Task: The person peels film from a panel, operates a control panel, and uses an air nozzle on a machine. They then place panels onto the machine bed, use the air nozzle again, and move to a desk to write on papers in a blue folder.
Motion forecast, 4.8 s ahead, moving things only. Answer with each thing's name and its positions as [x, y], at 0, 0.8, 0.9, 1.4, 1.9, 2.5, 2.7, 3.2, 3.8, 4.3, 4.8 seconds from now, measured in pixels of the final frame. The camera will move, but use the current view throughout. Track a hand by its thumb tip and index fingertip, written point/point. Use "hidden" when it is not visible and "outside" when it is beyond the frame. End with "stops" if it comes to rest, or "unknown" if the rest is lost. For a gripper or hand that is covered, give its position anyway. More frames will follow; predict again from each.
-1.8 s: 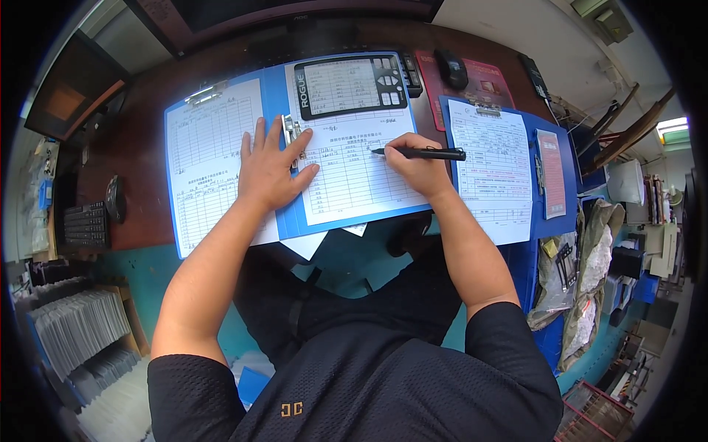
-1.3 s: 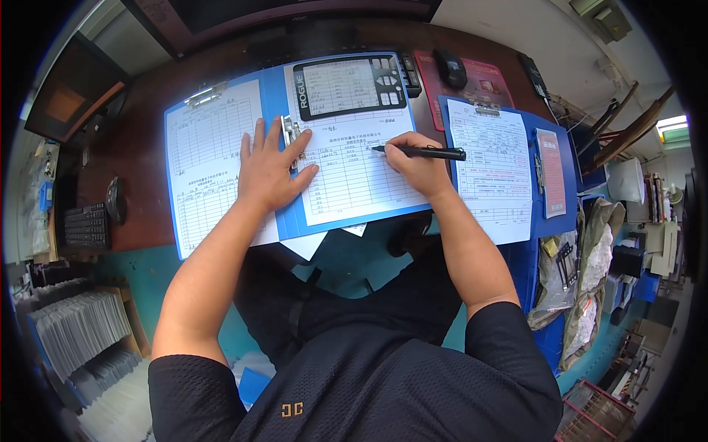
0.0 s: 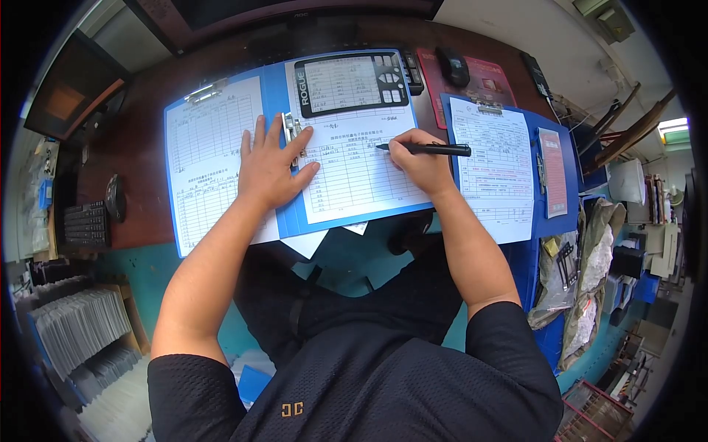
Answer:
black pen: [425, 148] [431, 149] [430, 149] [429, 148] [429, 148] [452, 138] [468, 137] [453, 145] stops
right hand: [392, 147]/[393, 145] [397, 146]/[398, 143] [396, 146]/[397, 142] [397, 146]/[399, 142] [397, 145]/[398, 142] [426, 126]/[418, 126] [441, 121]/[433, 119] [417, 143]/[415, 136] [413, 144]/[413, 141] stops

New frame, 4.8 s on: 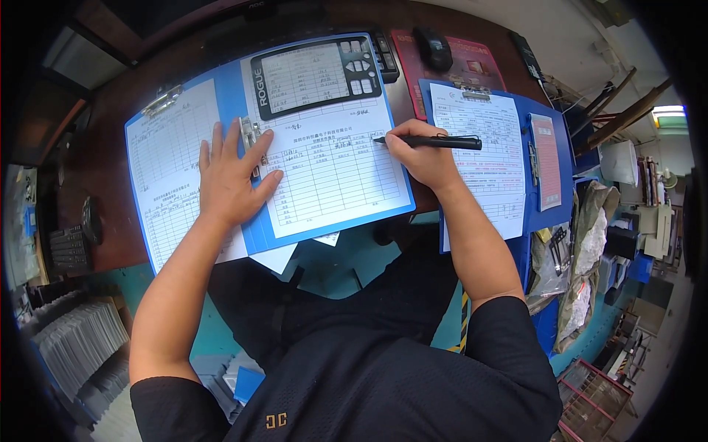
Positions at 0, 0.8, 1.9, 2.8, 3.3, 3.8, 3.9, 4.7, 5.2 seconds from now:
black pen: [429, 140] [431, 141] [437, 139] [436, 142] [417, 155] [348, 171] [346, 170] [334, 172] [345, 168]
left hand: [272, 171]/[268, 134] [274, 169]/[268, 135] [275, 170]/[268, 134] [276, 169]/[269, 133] [286, 174]/[272, 130] unknown
right hand: [389, 140]/[391, 137] [392, 140]/[393, 138] [397, 138]/[399, 138] [398, 137]/[402, 137] [370, 142]/[375, 134] [310, 169]/[315, 160] [310, 169]/[315, 162] [301, 170]/[305, 162] [309, 167]/[313, 163]

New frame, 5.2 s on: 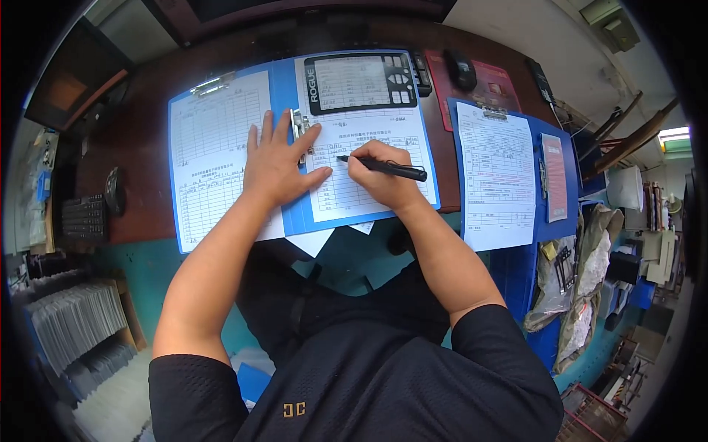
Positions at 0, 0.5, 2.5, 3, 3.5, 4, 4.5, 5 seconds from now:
black pen: [383, 166] [450, 141] [453, 161] stops
right hand: [351, 161]/[354, 159] [423, 124]/[417, 124] [423, 151]/[426, 150] stops

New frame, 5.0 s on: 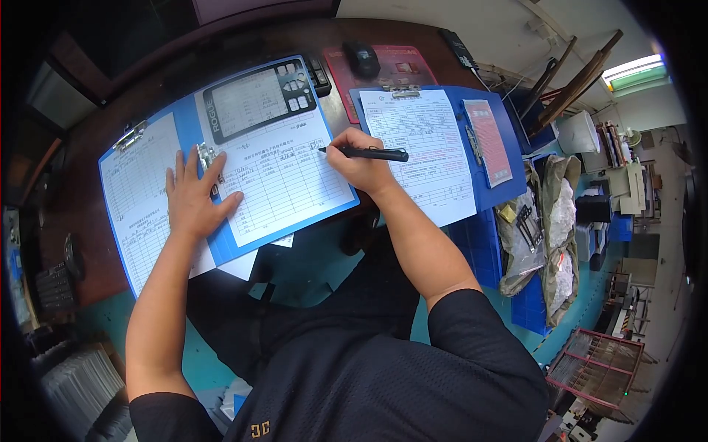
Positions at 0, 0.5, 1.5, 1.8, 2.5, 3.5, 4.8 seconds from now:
black pen: [365, 152] [368, 151] [367, 152] [369, 150] [355, 181] [343, 160] [345, 161]
right hand: [331, 150]/[336, 149] [334, 150]/[338, 150] [332, 150]/[337, 149] [335, 150]/[339, 149] [322, 165]/[326, 159] [308, 159]/[310, 156] [311, 162]/[313, 161]

